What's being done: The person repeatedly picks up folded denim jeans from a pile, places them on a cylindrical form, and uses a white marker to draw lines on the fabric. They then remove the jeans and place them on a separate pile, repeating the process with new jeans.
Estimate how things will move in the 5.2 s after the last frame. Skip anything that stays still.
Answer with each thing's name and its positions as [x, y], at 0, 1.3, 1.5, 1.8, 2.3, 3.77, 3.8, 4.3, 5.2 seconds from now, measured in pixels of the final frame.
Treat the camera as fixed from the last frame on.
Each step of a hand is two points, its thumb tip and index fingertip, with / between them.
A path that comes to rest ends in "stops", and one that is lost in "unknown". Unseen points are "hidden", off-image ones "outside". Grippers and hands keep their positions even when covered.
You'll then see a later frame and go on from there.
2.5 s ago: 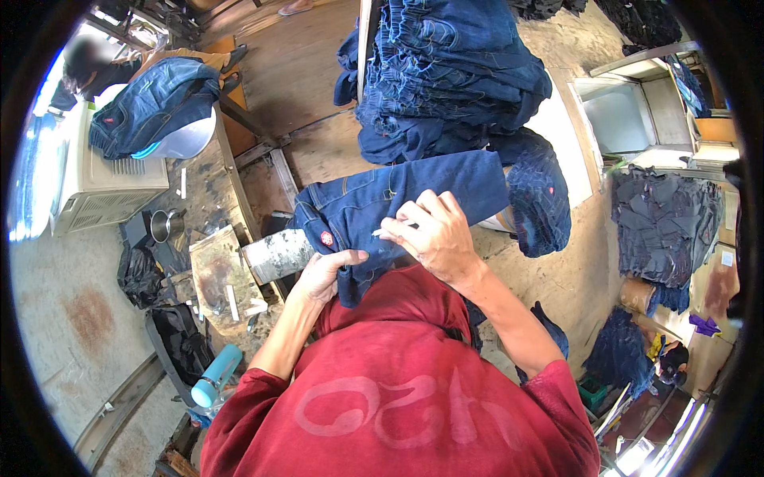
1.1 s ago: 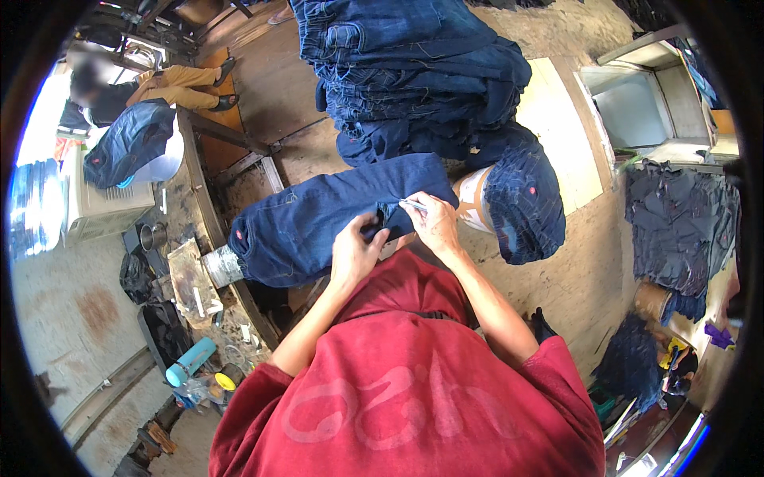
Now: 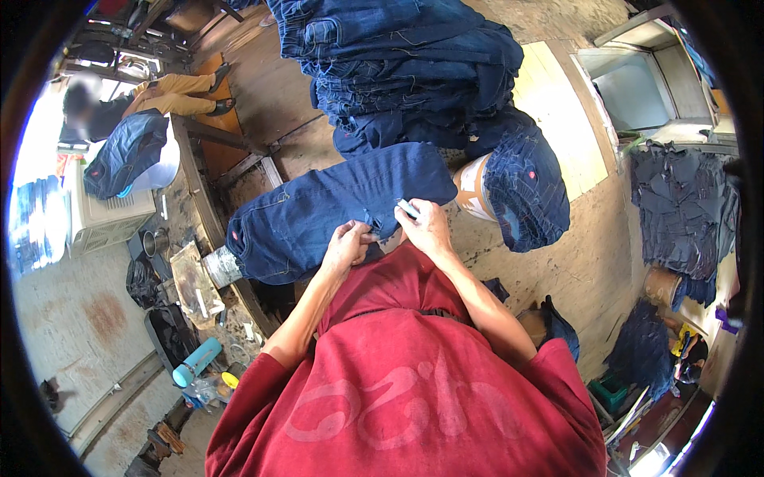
small white marker tool: [408, 209] [399, 217] [402, 212] [405, 205] [405, 180] [412, 208] [413, 208] [411, 212] [414, 221]
left hand: [367, 220]/[368, 226] [366, 247]/[373, 203] [367, 247]/[373, 202] [370, 246]/[376, 202] [364, 199]/[363, 188] [373, 225]/[373, 217] [372, 226]/[372, 219] [379, 226]/[372, 211] [378, 227]/[375, 222]
right hand: [394, 210]/[409, 219] [394, 211]/[404, 215] [394, 208]/[403, 209] [392, 204]/[398, 204] [398, 178]/[403, 178] [408, 210]/[408, 210] [408, 211]/[407, 211] [403, 212]/[404, 212] [409, 222]/[406, 221]

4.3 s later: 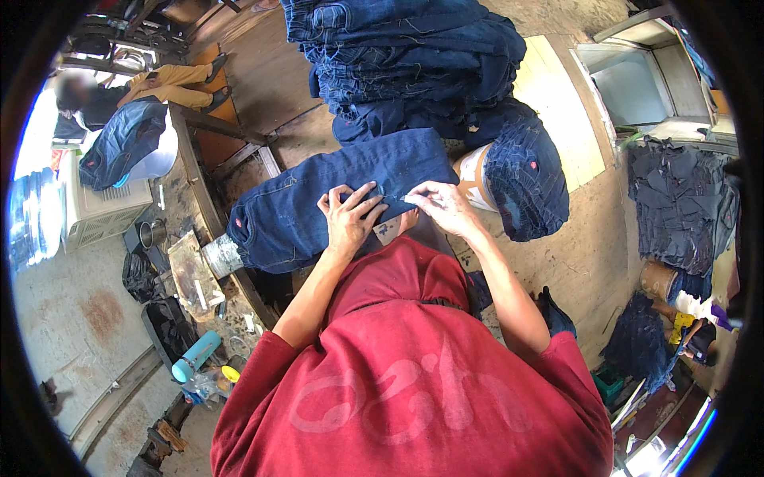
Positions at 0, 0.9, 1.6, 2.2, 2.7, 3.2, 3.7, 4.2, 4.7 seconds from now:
blue denim jeans: [334, 194] [335, 198] [337, 197] [336, 197] [359, 185] [392, 161] [385, 148] [334, 196] [338, 202]
small white marker tool: [417, 198] [419, 208] [389, 228] [460, 189] [480, 139] [508, 186] [436, 187] [307, 250] [476, 176]
left hand: [383, 212]/[377, 197] [383, 213]/[380, 209] [389, 238]/[382, 235] [241, 219]/[244, 219] [285, 196]/[280, 185] [419, 161]/[434, 180] [328, 133]/[356, 121] [290, 224]/[326, 221] [270, 266]/[264, 252]
right hand: [409, 198]/[409, 198] [415, 208]/[411, 208] [402, 225]/[399, 220] [457, 165]/[457, 170] [468, 147]/[475, 148] [495, 177]/[499, 181] [426, 196]/[434, 185] [303, 267]/[308, 244] [480, 163]/[467, 179]

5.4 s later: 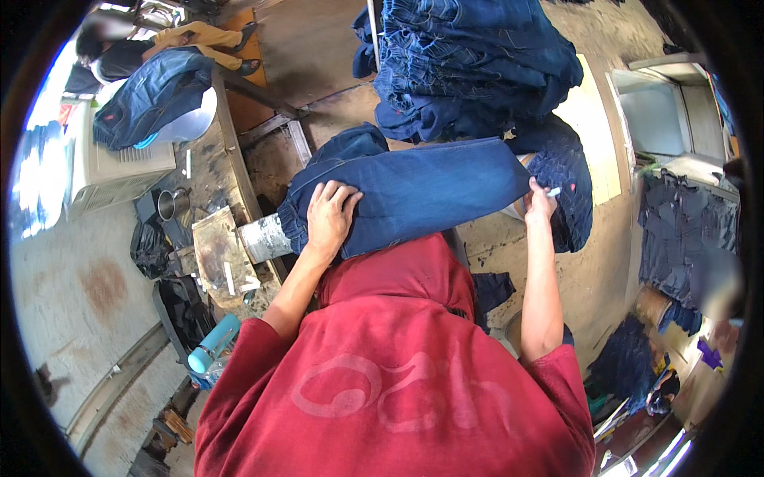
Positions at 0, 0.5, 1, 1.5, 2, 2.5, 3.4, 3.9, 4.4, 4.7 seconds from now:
blue denim jeans: [406, 193] [392, 191] [389, 181] [392, 182] [400, 192] [385, 199] [388, 185] stops
small white marker tool: [552, 192] [456, 200] [374, 213] [378, 211] [499, 219] [479, 211] [369, 192] [380, 221] [384, 234] [378, 211]
left hand: [361, 196]/[353, 187] [367, 196]/[347, 178] [366, 193]/[343, 177] [359, 191]/[348, 178] [376, 259]/[396, 235] [321, 274]/[340, 269] [404, 134]/[392, 125] stops
right hand: [528, 177]/[537, 185] [452, 205]/[461, 206] [375, 217]/[374, 208] [377, 215]/[376, 207] [494, 217]/[494, 213] [478, 213]/[480, 205] [370, 197]/[368, 190] [382, 227]/[379, 216] [386, 235]/[382, 225] [380, 217]/[378, 211]

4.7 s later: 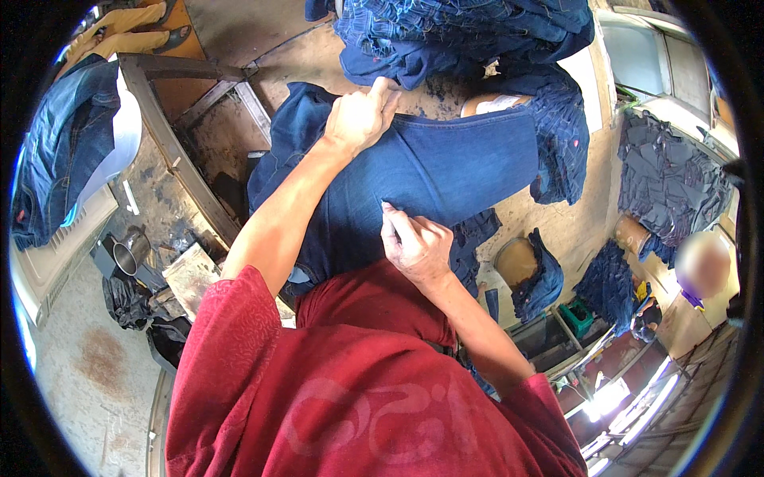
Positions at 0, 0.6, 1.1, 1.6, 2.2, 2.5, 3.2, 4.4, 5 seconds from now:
blue denim jeans: [392, 179] [391, 180] [392, 179] [391, 177] [390, 184] [386, 188] [375, 197] [390, 191] [391, 194]
small white marker tool: [388, 210] [396, 224] [400, 224] [400, 217] [398, 208] [426, 189] [434, 190] [430, 221] [448, 216]
left hand: [398, 97]/[390, 85] [398, 97]/[388, 88] [397, 97]/[386, 88] [399, 97]/[386, 88] [369, 230]/[364, 222] [355, 219]/[350, 215] [366, 226]/[358, 223] [388, 224]/[394, 226] [380, 234]/[385, 243]
right hand: [391, 217]/[389, 211] [400, 231]/[396, 226] [401, 228]/[400, 227] [402, 224]/[401, 222] [394, 207]/[406, 196] [426, 186]/[430, 184] [406, 197]/[406, 196] [406, 225]/[405, 227] [422, 215]/[427, 225]

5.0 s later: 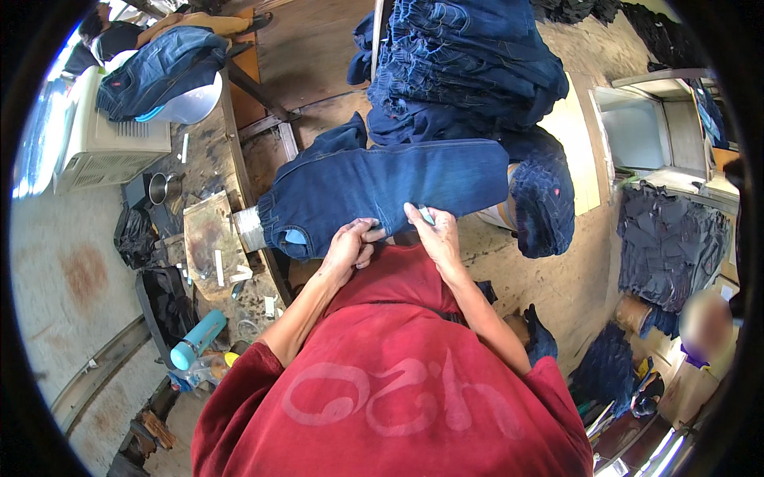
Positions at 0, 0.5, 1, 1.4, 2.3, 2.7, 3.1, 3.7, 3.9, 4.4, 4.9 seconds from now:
small white marker tool: [426, 216] [422, 215] [422, 218] [423, 217] [402, 222] [412, 209] [415, 206] [433, 212] [422, 205] [393, 182] [394, 168]
left hand: [368, 218]/[371, 227] [379, 225]/[379, 226] [386, 225]/[385, 228] [381, 224]/[381, 231] [356, 240]/[373, 191] [355, 241]/[372, 190] [353, 242]/[374, 190] [373, 209]/[370, 170] [380, 218]/[365, 156] [363, 184]/[361, 179] [369, 179]/[358, 168]
right hand: [405, 211]/[409, 223] [405, 210]/[414, 223] [406, 213]/[414, 222] [408, 213]/[416, 223] [397, 220]/[409, 227] [405, 207]/[413, 212] [409, 205]/[419, 215] [433, 209]/[436, 214] [419, 204]/[424, 209] [388, 181]/[393, 182] [385, 168]/[385, 169]

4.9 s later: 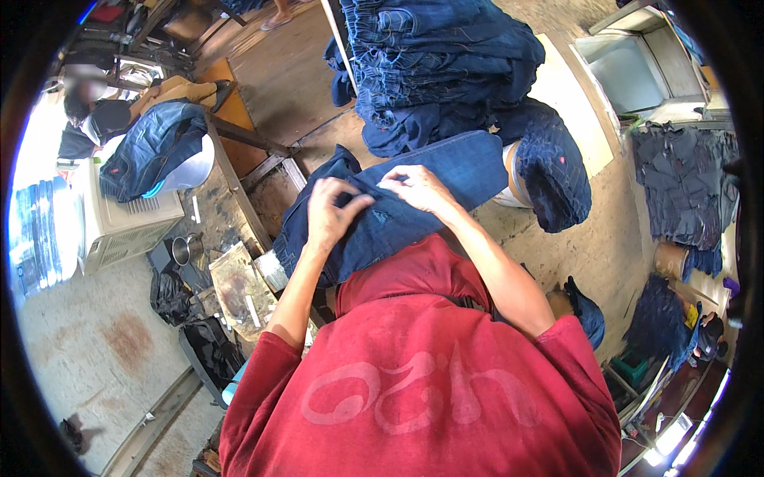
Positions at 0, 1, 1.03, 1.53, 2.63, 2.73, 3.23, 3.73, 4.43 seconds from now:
blue denim jeans: [382, 209] [379, 207] [380, 207] [383, 211] [643, 83] [638, 31] [427, 4] stops
blue denim jeans: [553, 172] [553, 172] [553, 172] [553, 172] [553, 172] [553, 172] [553, 172] [555, 171] [511, 138]
small white marker tool: [392, 182] [386, 196] [387, 196] [519, 202] [737, 214] [721, 201] [601, 151] [569, 161] [482, 189]
left hand: [369, 201]/[356, 192] [372, 198]/[369, 200] [372, 197]/[369, 199] [286, 191]/[280, 198] [619, 0]/outside unknown
right hand: [382, 185]/[384, 185] [379, 195]/[379, 195] [377, 198]/[378, 198] [502, 188]/[497, 199] unknown

